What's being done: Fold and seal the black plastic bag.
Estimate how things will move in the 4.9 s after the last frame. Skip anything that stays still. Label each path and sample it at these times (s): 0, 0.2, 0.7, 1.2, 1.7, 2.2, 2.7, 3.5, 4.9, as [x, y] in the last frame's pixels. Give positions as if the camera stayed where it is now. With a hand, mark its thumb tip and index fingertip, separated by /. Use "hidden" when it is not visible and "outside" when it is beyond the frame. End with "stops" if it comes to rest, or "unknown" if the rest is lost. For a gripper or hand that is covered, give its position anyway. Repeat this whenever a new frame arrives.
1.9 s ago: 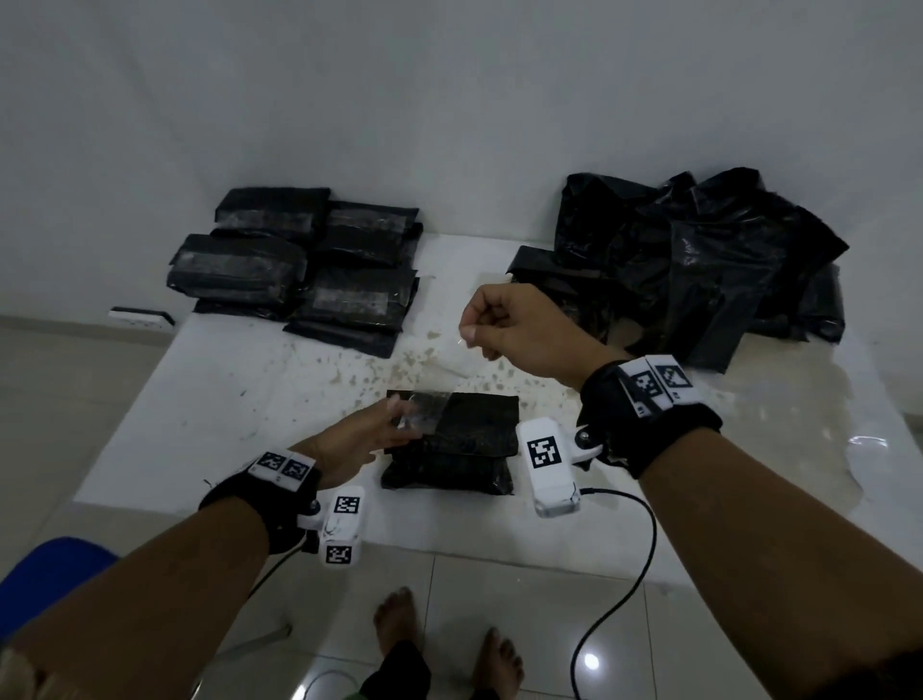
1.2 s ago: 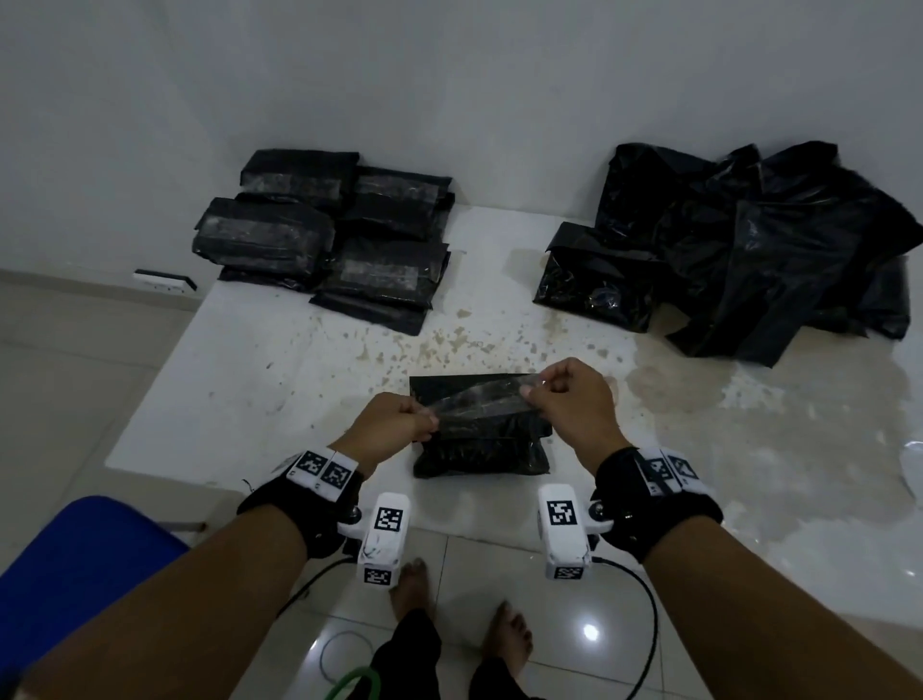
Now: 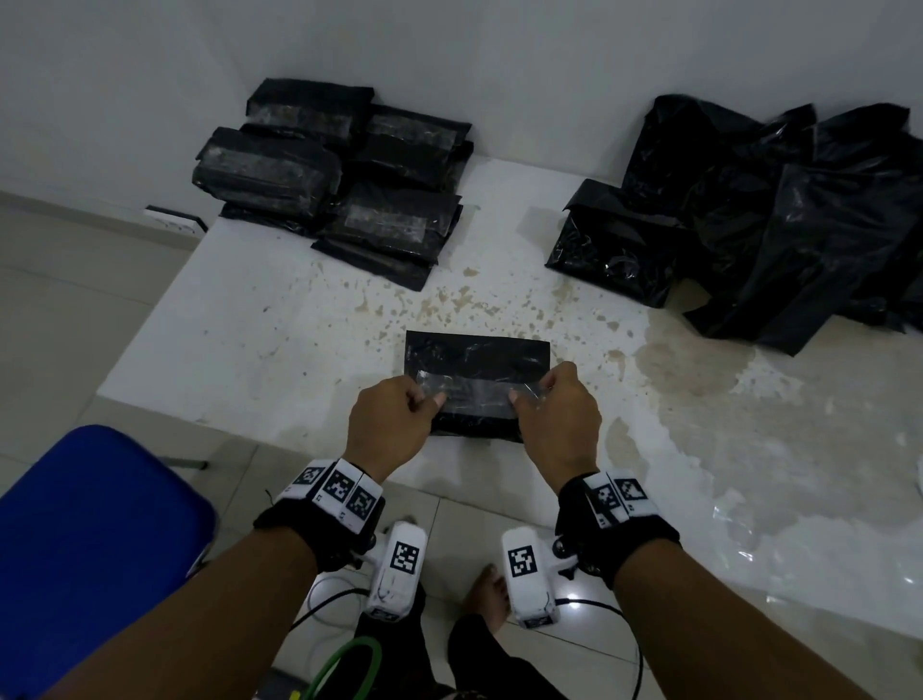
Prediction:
left hand: [439, 390]/[419, 412] [435, 387]/[417, 408] [438, 397]/[419, 416] [441, 403]/[393, 391] [416, 392]/[418, 416] [393, 399]/[392, 386] [465, 404]/[438, 396] stops
right hand: [516, 389]/[543, 387] [512, 387]/[539, 384] [513, 399]/[536, 394] [511, 399]/[538, 394] [510, 397]/[540, 396] [513, 399]/[542, 397] [525, 397]/[546, 399] [529, 413]/[544, 424] [552, 394]/[549, 413]

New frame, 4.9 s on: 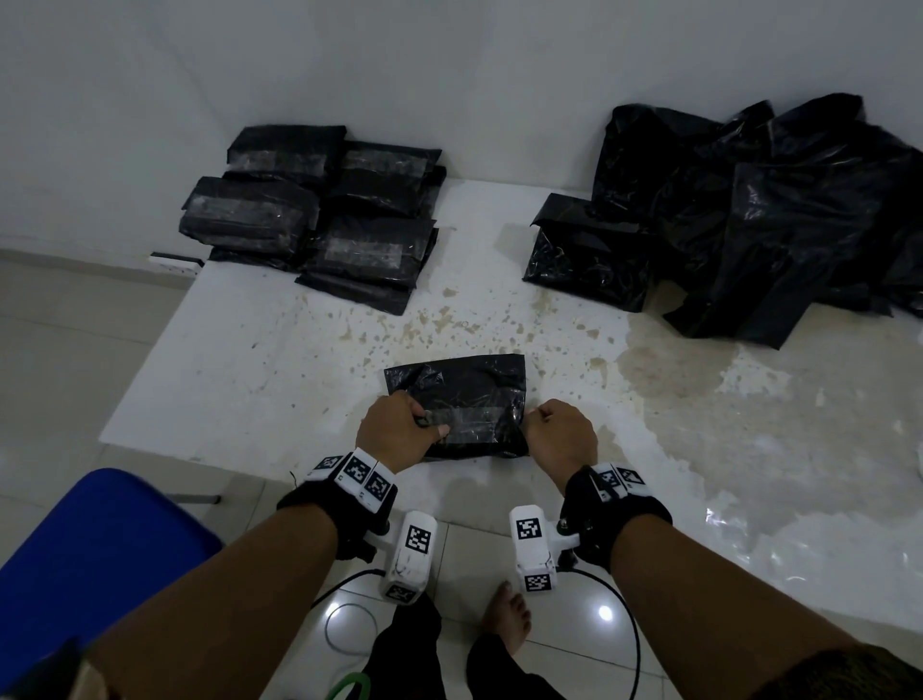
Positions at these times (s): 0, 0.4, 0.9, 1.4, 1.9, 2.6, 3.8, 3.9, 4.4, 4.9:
black plastic bag: [460, 406] [458, 402] [457, 360] [420, 218] [367, 137] stops
black plastic bag: [591, 254] [591, 254] [591, 254] [591, 254] [591, 254] [591, 254] [570, 218] [563, 201] [493, 211] [427, 211]
strip of clear tape: [466, 424] [456, 421] [454, 375] [415, 225] [363, 147] stops
left hand: [445, 422]/[419, 415] [424, 410]/[389, 440] [425, 362]/[420, 369] [335, 227]/[343, 250] [274, 224]/[271, 228] [341, 204]/[335, 203] [501, 232]/[480, 196] [515, 226]/[483, 165] [436, 109]/[439, 105] [334, 50]/[357, 12]
right hand: [534, 407]/[533, 426] [487, 409]/[525, 434] [477, 375]/[497, 375] [431, 235]/[431, 237] [365, 144]/[382, 162] [418, 191]/[437, 200] [617, 150]/[608, 145] [608, 126]/[600, 124] [535, 144]/[548, 139] [460, 212]/[463, 192]

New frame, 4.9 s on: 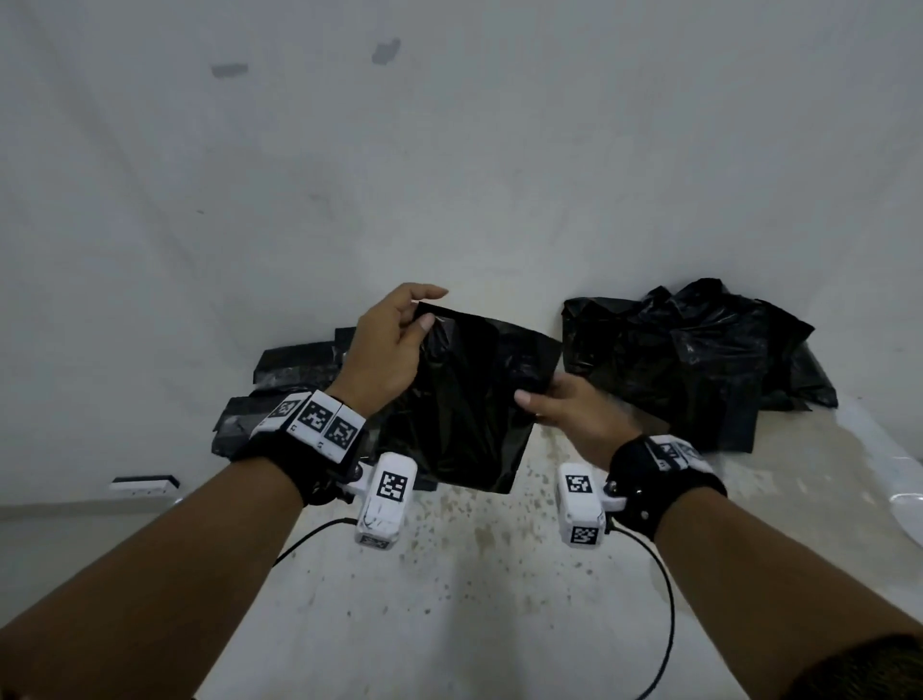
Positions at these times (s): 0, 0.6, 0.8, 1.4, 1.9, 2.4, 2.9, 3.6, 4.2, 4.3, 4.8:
black plastic bag: [469, 398] [495, 442] [499, 508] [494, 567] [493, 569] [499, 562] [490, 554] [487, 555] [499, 584] stops
left hand: [427, 314]/[444, 293] [459, 443]/[459, 428] [454, 486]/[464, 490] [451, 530]/[449, 549] [446, 518]/[439, 545] [448, 522]/[446, 530] [428, 492]/[435, 504] [437, 530]/[431, 525] [417, 555]/[438, 553] [415, 558]/[436, 559] [436, 541]/[431, 563]
right hand: [514, 398]/[508, 382] [526, 434]/[515, 430] [537, 490]/[529, 488] [538, 524]/[556, 544] [538, 500]/[550, 518] [547, 481]/[547, 495] [529, 498]/[532, 507] [529, 525]/[531, 522] [567, 534]/[552, 529] [566, 527]/[556, 527] [551, 529]/[563, 545]

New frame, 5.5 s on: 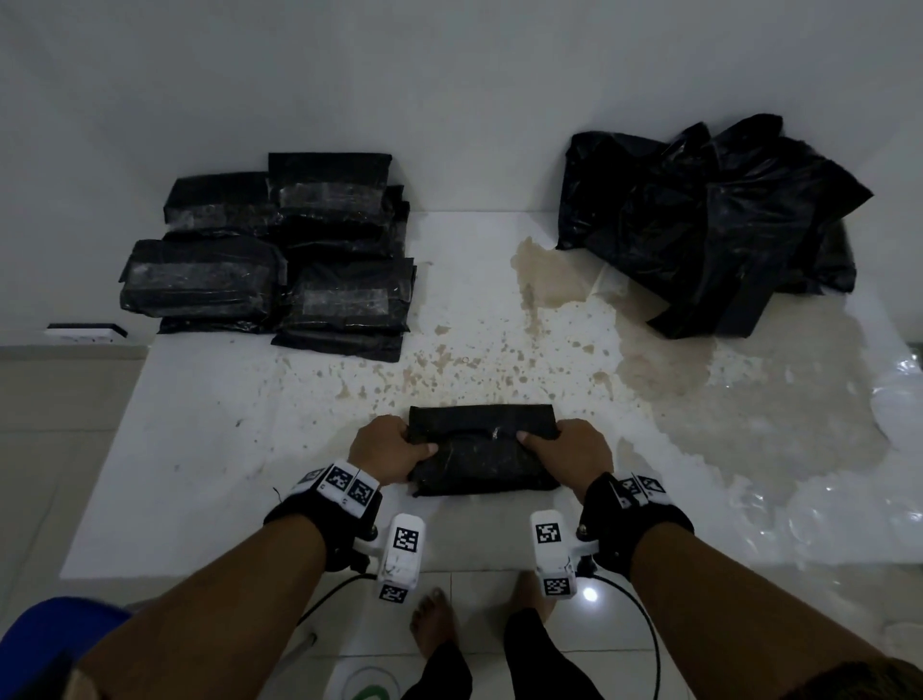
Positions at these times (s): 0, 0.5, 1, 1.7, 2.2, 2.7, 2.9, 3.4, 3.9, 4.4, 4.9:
black plastic bag: [482, 449] [491, 446] [491, 448] [512, 443] [510, 440] [518, 442] stops
left hand: [438, 446]/[412, 462] [430, 439]/[415, 435] [456, 464]/[419, 445] [471, 475]/[457, 479] [470, 484]/[427, 459] [507, 478]/[479, 453] [510, 481]/[484, 457] [542, 480]/[526, 462] [569, 477]/[563, 463] [634, 477]/[637, 473] [649, 481]/[654, 479]
right hand: [517, 431]/[542, 457] [544, 434]/[566, 451] [531, 456]/[567, 471] [705, 465]/[717, 465] [761, 493]/[778, 506] [773, 510]/[789, 520] [785, 513]/[809, 524] [757, 512]/[773, 519] [758, 516]/[791, 529] [738, 573]/[755, 524] [772, 528]/[766, 523]

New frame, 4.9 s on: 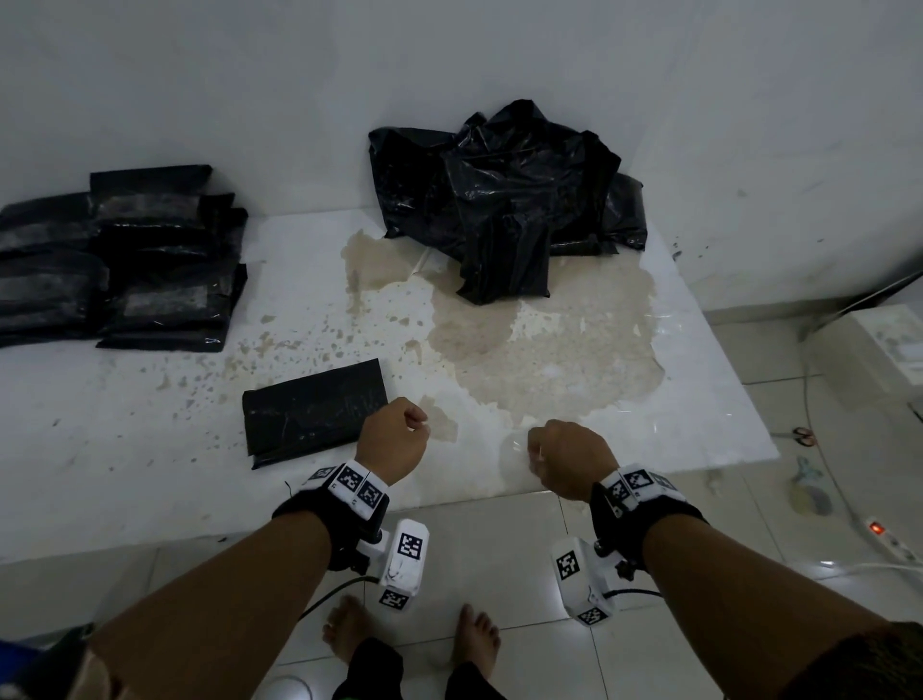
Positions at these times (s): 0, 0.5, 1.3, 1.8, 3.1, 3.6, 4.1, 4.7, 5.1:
strip of clear tape: [526, 456] [545, 434] [553, 416] [448, 341] [307, 421] [312, 425] [311, 429] [323, 428] [316, 426]
left hand: [423, 425]/[425, 422] [442, 401]/[443, 399] [558, 433]/[547, 391] [415, 369]/[410, 370] [273, 432]/[255, 442] [280, 437]/[271, 443] [275, 445]/[250, 451] [259, 441]/[261, 451] [248, 426]/[261, 442]
right hand: [533, 453]/[536, 451] [545, 403]/[549, 411] [552, 371]/[559, 380] [493, 302]/[508, 315] [349, 411]/[371, 417] [353, 411]/[371, 418] [351, 416]/[387, 411] [387, 400]/[395, 414] [370, 394]/[381, 420]

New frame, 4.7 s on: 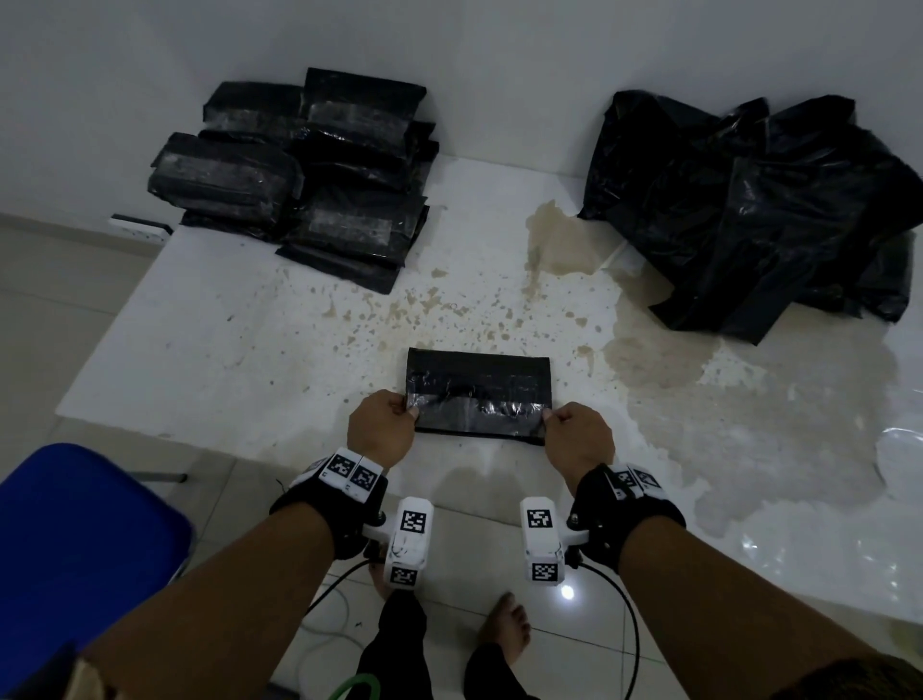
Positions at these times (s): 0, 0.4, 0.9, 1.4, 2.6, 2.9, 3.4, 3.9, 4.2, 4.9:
black plastic bag: [479, 395] [478, 394] [490, 391] [559, 364] [510, 276] [482, 199] [484, 168] stops
strip of clear tape: [479, 414] [475, 412] [488, 405] [555, 378] [505, 293] [476, 215] [482, 178] [478, 187] stops
left hand: [412, 405]/[410, 415] [407, 386]/[414, 406] [470, 413]/[462, 404] [498, 364]/[510, 368] [445, 269]/[458, 270] [389, 235]/[392, 236] [349, 225]/[354, 226] [410, 210]/[411, 208] [509, 236]/[508, 234] [636, 263]/[633, 257]
right hand: [551, 407]/[552, 423] [536, 395]/[544, 429] [514, 416]/[530, 416] [616, 389]/[614, 388] [536, 310]/[535, 304] [497, 233]/[496, 230] [499, 181]/[500, 191] [529, 212]/[526, 212] [644, 217]/[655, 223] [758, 282]/[808, 276]

